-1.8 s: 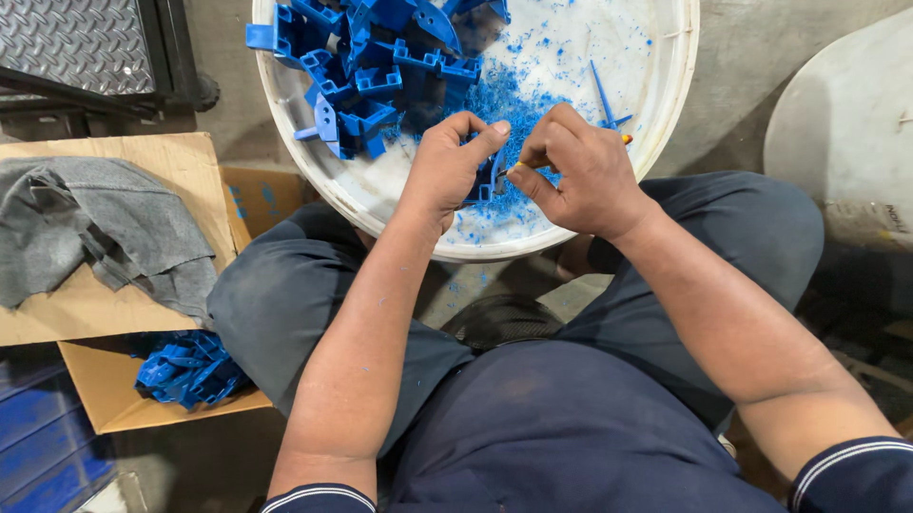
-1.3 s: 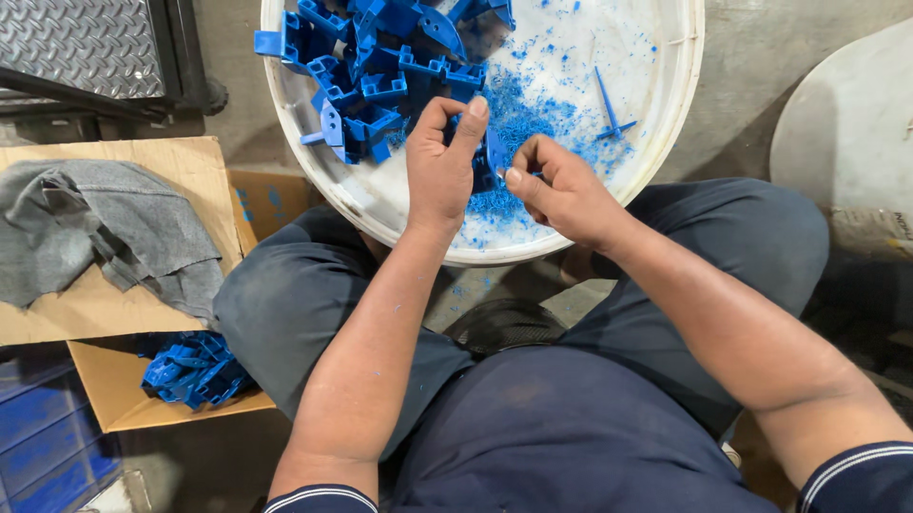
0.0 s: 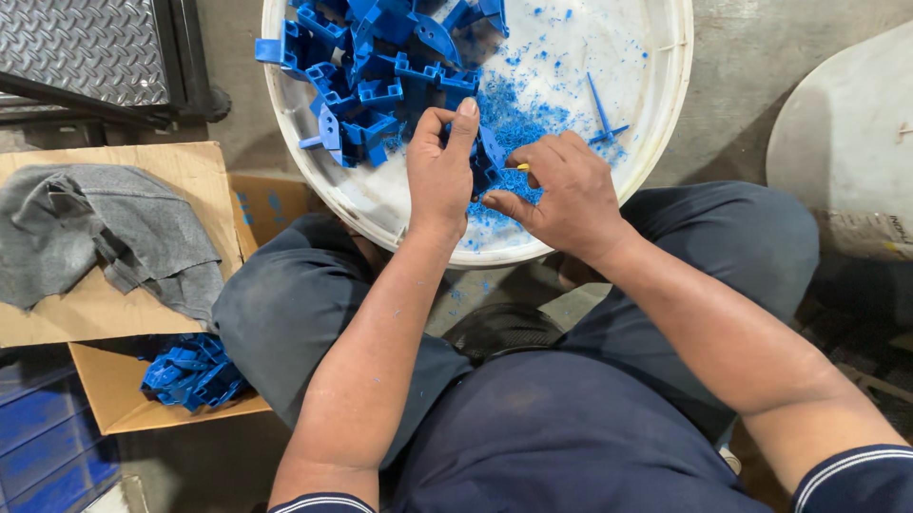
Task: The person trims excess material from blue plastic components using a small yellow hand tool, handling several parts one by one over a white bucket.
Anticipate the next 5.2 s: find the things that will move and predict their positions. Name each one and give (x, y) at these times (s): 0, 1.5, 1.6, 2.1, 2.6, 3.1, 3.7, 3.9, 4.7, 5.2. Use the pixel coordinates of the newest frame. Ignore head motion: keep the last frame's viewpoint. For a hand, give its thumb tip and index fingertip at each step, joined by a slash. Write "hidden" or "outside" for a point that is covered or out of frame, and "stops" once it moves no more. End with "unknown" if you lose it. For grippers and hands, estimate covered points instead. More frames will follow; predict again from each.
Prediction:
blue plastic bracket: (485, 157) (489, 162) (490, 161) (493, 162) (493, 166) (485, 154) (504, 167) (502, 165) (496, 178) (494, 173)
yellow utility knife: (525, 167) (524, 183) (530, 170) (523, 177) (518, 183) (525, 170) (542, 151) (536, 157) (527, 169) (522, 187)
left hand: (468, 106)/(471, 131) (485, 107)/(479, 131) (481, 111)/(481, 130) (455, 103)/(479, 133) (456, 104)/(478, 144) (446, 108)/(464, 116) (493, 126)/(486, 115) (493, 126)/(491, 131) (489, 131)/(486, 136) (486, 127)/(481, 133)
right hand: (483, 204)/(515, 167) (485, 203)/(528, 195) (487, 199)/(524, 177) (488, 204)/(524, 176) (488, 205)/(533, 198) (491, 195)/(523, 186) (519, 166)/(524, 164) (504, 194)/(522, 163) (487, 220)/(529, 178) (482, 212)/(535, 200)

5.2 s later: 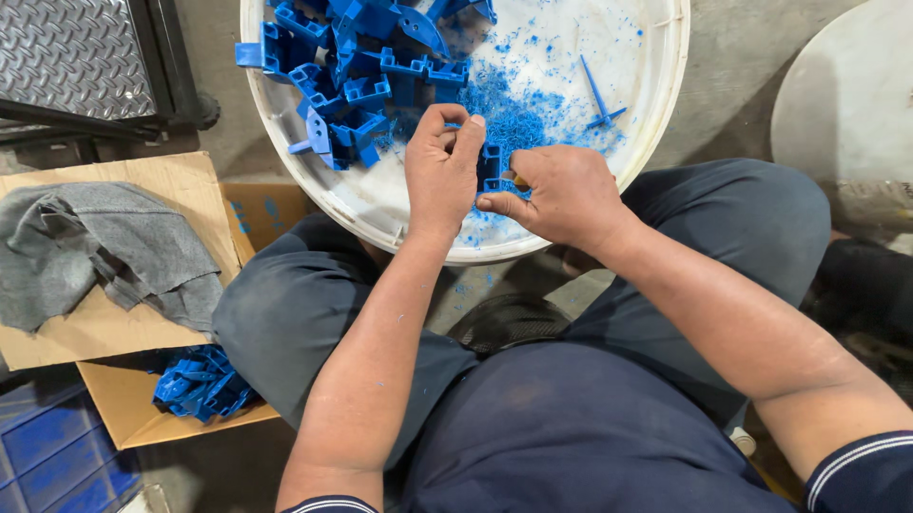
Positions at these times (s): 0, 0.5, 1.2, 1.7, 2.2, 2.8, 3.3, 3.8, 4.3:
yellow utility knife: (518, 180) (523, 166) (534, 151) (533, 153) (531, 155) (528, 157) (521, 180) (532, 147) (540, 141)
left hand: (478, 120)/(474, 127) (469, 113)/(462, 115) (468, 123)/(485, 141) (469, 121)/(487, 144) (470, 123)/(489, 145) (473, 125)/(488, 147) (464, 120)/(471, 158) stops
right hand: (478, 207)/(532, 192) (492, 184)/(518, 175) (497, 186)/(527, 154) (487, 200)/(529, 157) (490, 197)/(532, 159) (488, 200)/(531, 165) (489, 191)/(534, 192) (491, 187)/(524, 153) (512, 155)/(525, 148)

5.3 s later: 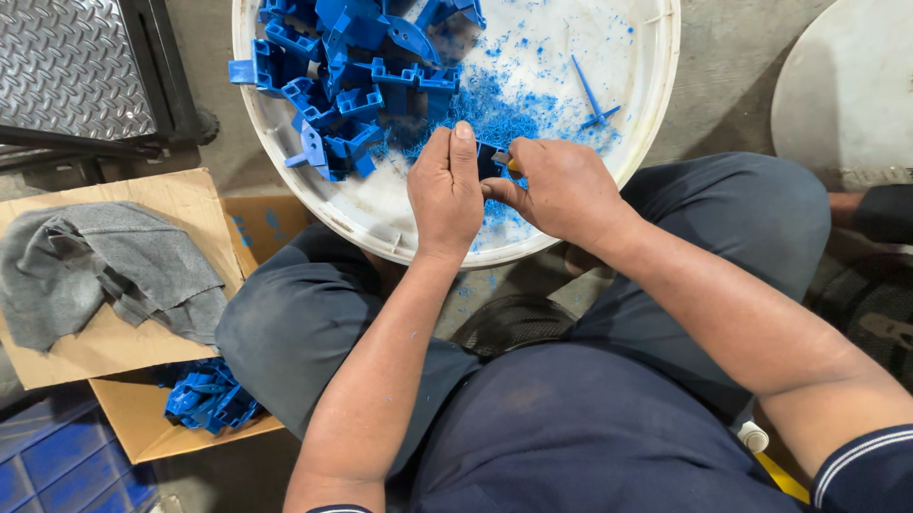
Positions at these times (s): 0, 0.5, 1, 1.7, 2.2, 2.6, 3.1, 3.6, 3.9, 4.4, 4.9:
blue plastic bracket: (488, 162) (478, 161) (476, 159) (481, 155) (478, 152) (470, 151) (473, 158) (475, 166) (478, 174) stops
yellow utility knife: (514, 165) (516, 161) (516, 158) (517, 169) (518, 163) (524, 149) (525, 146) (521, 149) (511, 155) (509, 160) (507, 161)
left hand: (463, 127)/(467, 160) (451, 124)/(462, 155) (461, 148)/(463, 144) (463, 160)/(466, 148) (462, 149)/(465, 143) (479, 143)/(474, 145) (497, 150)/(489, 150) (458, 128)/(466, 146) (466, 128)/(471, 156) stops
right hand: (482, 190)/(519, 168) (481, 188)/(515, 167) (478, 187)/(514, 166) (477, 187)/(527, 186) (478, 180)/(523, 172) (497, 167)/(507, 155) (516, 156)/(514, 151) (482, 206)/(507, 153) (476, 225)/(504, 160) (475, 233)/(506, 163) (474, 234)/(508, 163)

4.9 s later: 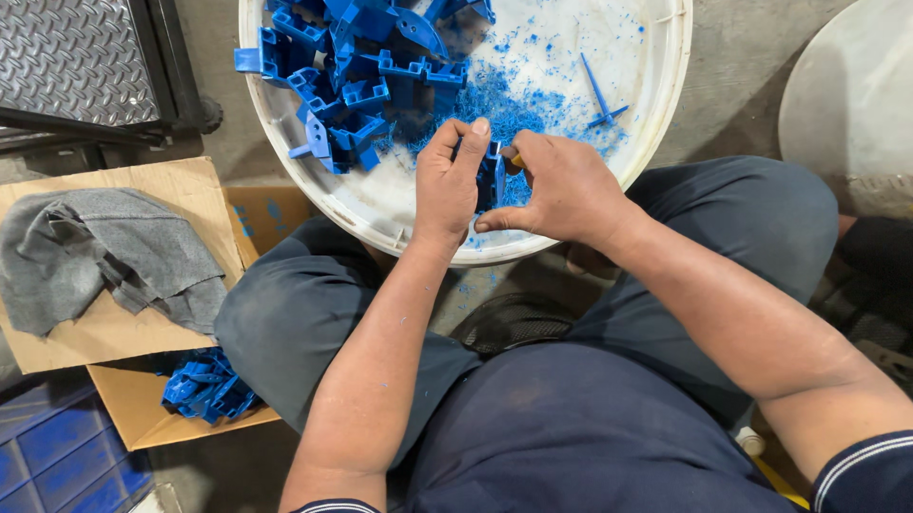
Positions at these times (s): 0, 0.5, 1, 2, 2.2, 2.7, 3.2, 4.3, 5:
blue plastic bracket: (489, 175) (488, 173) (485, 172) (485, 172) (485, 171) (484, 169) (480, 166) (479, 152) (493, 171)
yellow utility knife: (516, 160) (514, 167) (516, 159) (514, 170) (513, 173) (514, 178) (512, 190) (522, 174) (518, 141)
left hand: (482, 126)/(482, 155) (481, 124)/(481, 155) (476, 120)/(477, 152) (478, 121)/(480, 151) (477, 120)/(479, 151) (474, 117)/(479, 148) (463, 115)/(470, 146) (435, 128)/(450, 131) (477, 125)/(480, 148)
right hand: (481, 232)/(516, 161) (477, 222)/(523, 173) (478, 226)/(515, 160) (475, 223)/(521, 175) (473, 223)/(520, 178) (474, 222)/(519, 182) (474, 217)/(520, 195) (485, 183)/(528, 191) (523, 133)/(534, 136)

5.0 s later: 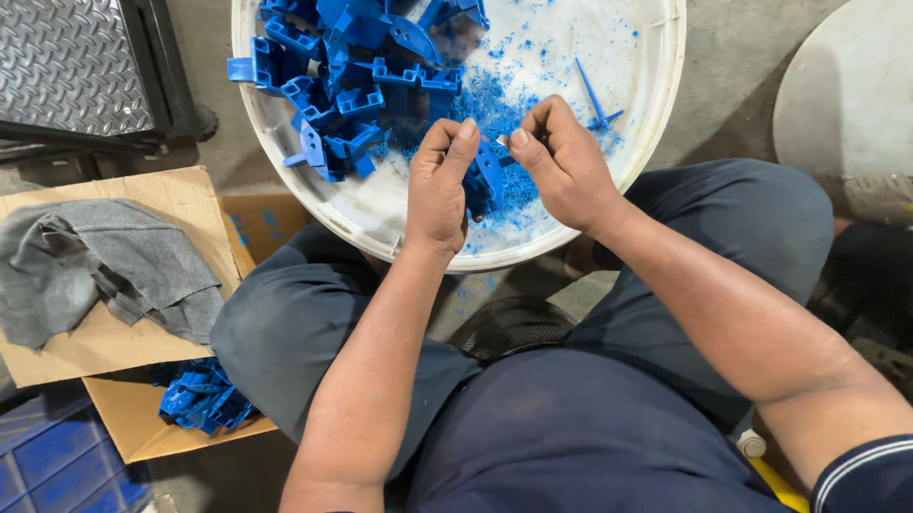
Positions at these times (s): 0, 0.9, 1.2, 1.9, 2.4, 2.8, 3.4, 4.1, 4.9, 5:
blue plastic bracket: (485, 174) (464, 163) (468, 165) (470, 164) (472, 164) (472, 165) (475, 165) (488, 182) (481, 169) (477, 165)
yellow utility knife: (509, 144) (522, 168) (511, 163) (509, 164) (509, 162) (510, 163) (506, 165) (507, 179) (509, 184) (507, 192)
left hand: (469, 128)/(472, 151) (442, 115)/(450, 141) (451, 119)/(449, 138) (445, 119)/(451, 142) (448, 119)/(453, 142) (450, 119)/(455, 147) (457, 114)/(456, 143) (479, 124)/(467, 157) (465, 119)/(463, 146) (457, 115)/(458, 142)
right hand: (514, 136)/(525, 138) (489, 199)/(508, 162) (476, 199)/(503, 160) (477, 198)/(510, 167) (478, 195)/(510, 168) (479, 197)/(510, 162) (477, 200)/(502, 161) (476, 216)/(522, 181) (473, 219)/(517, 187) (472, 221)/(520, 194)

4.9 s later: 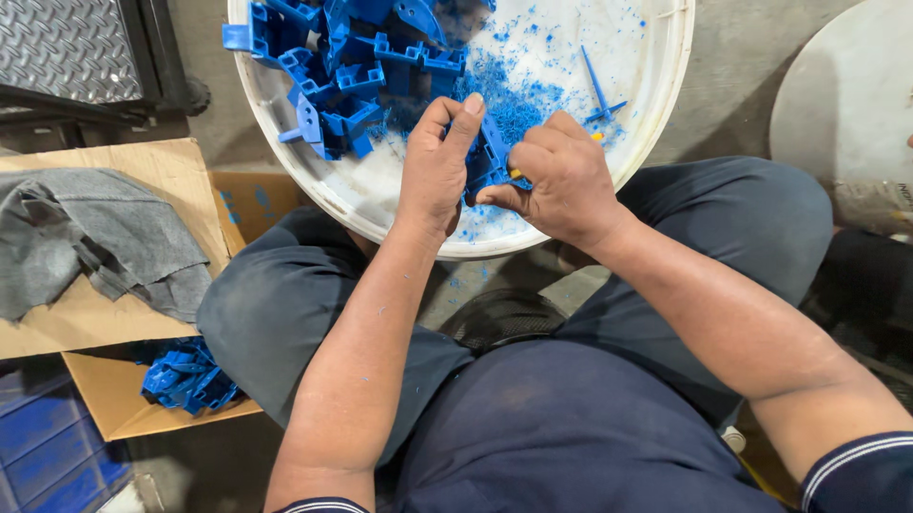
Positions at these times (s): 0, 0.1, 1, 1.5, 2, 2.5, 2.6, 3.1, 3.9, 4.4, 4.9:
blue plastic bracket: (488, 157) (484, 152) (471, 117) (434, 133) (457, 146) (443, 145) (444, 145) (449, 141) (455, 143) stops
yellow utility knife: (516, 172) (514, 181) (526, 132) (498, 159) (482, 171) (483, 165) (493, 158) (484, 151) (485, 168) (485, 163) (484, 172)
left hand: (474, 103)/(470, 132) (466, 100)/(465, 128) (479, 108)/(454, 115) (412, 98)/(406, 103) (436, 116)/(430, 117) (418, 114)/(412, 116) (416, 115)/(410, 116) (421, 112)/(413, 120) (428, 115)/(421, 126) (429, 113)/(420, 123) (445, 110)/(432, 99)
right hand: (478, 207)/(524, 176) (477, 209)/(527, 184) (529, 155)/(517, 118) (513, 178)/(494, 167) (494, 189)/(494, 183) (497, 189)/(483, 177) (506, 185)/(488, 154) (505, 176)/(491, 147) (503, 195)/(490, 166) (500, 189)/(491, 161) (498, 193)/(483, 165)

